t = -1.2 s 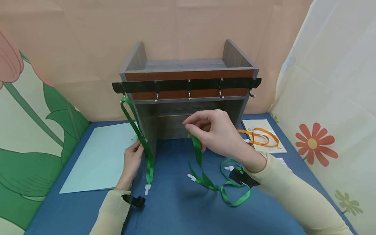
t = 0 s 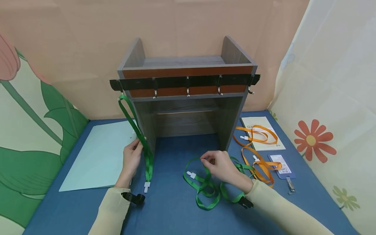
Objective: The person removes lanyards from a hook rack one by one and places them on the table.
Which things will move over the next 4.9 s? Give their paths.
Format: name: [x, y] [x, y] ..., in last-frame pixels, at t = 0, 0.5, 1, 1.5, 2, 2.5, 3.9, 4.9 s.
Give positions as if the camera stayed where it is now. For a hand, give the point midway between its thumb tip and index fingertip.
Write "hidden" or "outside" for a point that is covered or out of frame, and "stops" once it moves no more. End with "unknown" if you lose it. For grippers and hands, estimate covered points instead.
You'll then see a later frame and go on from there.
green lanyard with white clip: [142, 140] [142, 140] [142, 140] [142, 140] [142, 140] [142, 140] [148, 140] [164, 127]
right hand: [198, 162] [202, 168] [203, 150] [188, 135] [145, 117] [130, 110] [141, 104] [147, 85]

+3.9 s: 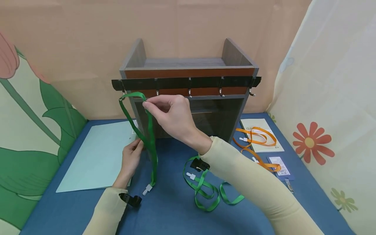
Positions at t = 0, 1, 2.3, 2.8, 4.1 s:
green lanyard with white clip: [148, 140] [165, 128] [171, 168] [166, 181] [169, 192]
right hand: [143, 104] [150, 85] [164, 132] [162, 155] [166, 183]

